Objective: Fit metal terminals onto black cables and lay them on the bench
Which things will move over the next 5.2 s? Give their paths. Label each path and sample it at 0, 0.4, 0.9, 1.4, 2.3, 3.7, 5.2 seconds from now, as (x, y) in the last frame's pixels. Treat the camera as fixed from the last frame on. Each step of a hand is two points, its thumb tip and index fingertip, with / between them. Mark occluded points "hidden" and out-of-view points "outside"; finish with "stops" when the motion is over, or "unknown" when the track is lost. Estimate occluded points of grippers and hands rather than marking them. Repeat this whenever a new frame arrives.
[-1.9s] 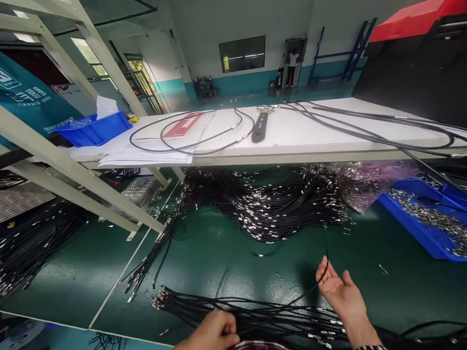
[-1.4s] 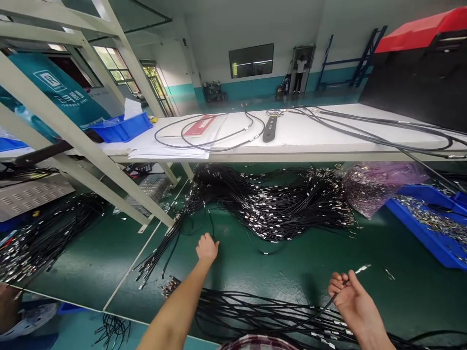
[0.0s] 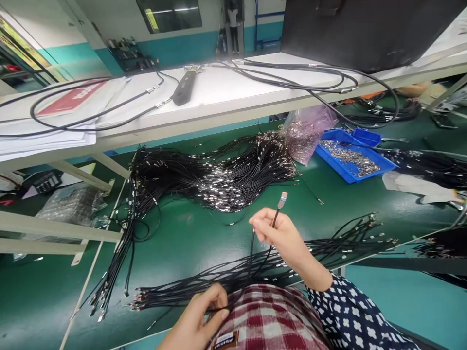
black cable with metal terminals: (270, 249) (273, 236) (266, 234) (267, 241) (236, 246) (234, 249) hidden
left hand: (231, 305)/(225, 313) (250, 264)/(258, 274) (250, 274)/(259, 284) (234, 275)/(236, 259) (217, 233)/(220, 223) (228, 239)/(228, 244) (214, 211)/(218, 213)
right hand: (253, 219)/(251, 226) (244, 243)/(250, 249) (245, 246)/(261, 260) (242, 248)/(257, 265) (238, 251)/(232, 267) (235, 251)/(236, 261) unknown

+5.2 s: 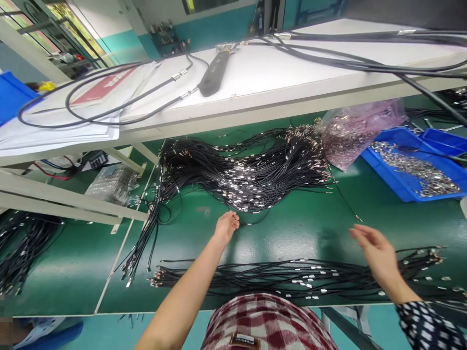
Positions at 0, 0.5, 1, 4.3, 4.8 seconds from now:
black cable with metal terminals: (250, 224) (242, 230) (240, 232) (218, 237) (201, 252)
left hand: (232, 210)/(235, 212) (226, 223)/(229, 224) (224, 229)/(227, 231) (174, 226)/(177, 229) unknown

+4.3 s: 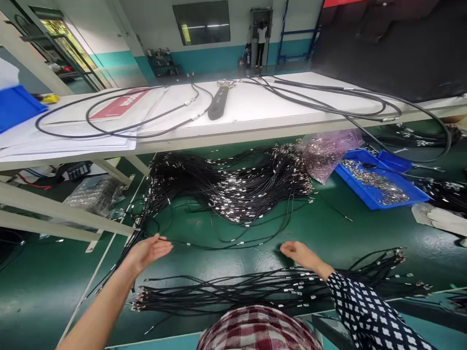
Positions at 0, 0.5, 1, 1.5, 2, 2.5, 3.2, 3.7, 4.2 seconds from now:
black cable with metal terminals: (212, 248) (194, 262) (291, 276) (242, 235) (240, 240) (239, 246) (236, 253) (234, 254) (239, 254)
right hand: (281, 250)/(282, 250) (299, 200)/(292, 202) (279, 222)/(276, 244) (253, 284)/(253, 290) (259, 283)/(255, 301) (257, 291)/(252, 307) (259, 290)/(257, 308) (261, 285)/(255, 303) (259, 288)/(259, 308)

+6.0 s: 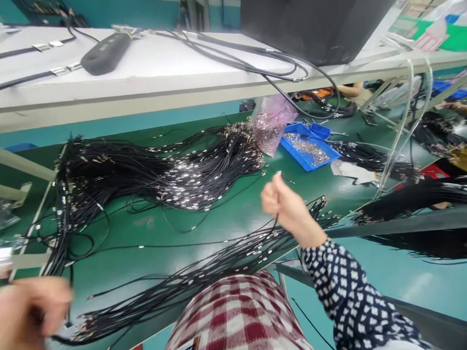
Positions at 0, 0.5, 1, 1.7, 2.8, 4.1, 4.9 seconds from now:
black cable with metal terminals: (182, 295) (249, 253) hidden hidden hidden hidden hidden
black cable with metal terminals: (141, 247) (141, 247) (163, 245) (215, 262) (159, 275) (191, 308) (212, 238)

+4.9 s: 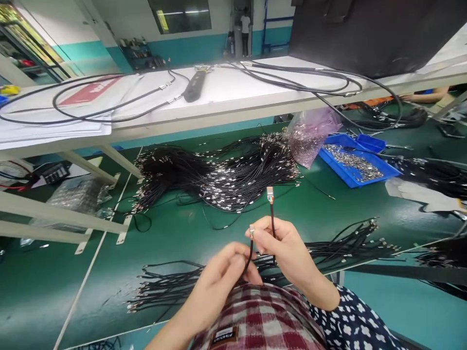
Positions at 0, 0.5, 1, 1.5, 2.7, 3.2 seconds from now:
black cable with metal terminals: (273, 222) (280, 223) (277, 220) (275, 220) (264, 276) hidden
left hand: (247, 260)/(255, 265) (250, 257)/(251, 266) (242, 264)/(257, 243) (242, 260)/(249, 245) (106, 280)/(111, 281) (212, 222)/(212, 221)
right hand: (253, 231)/(252, 238) (258, 232)/(263, 248) stops

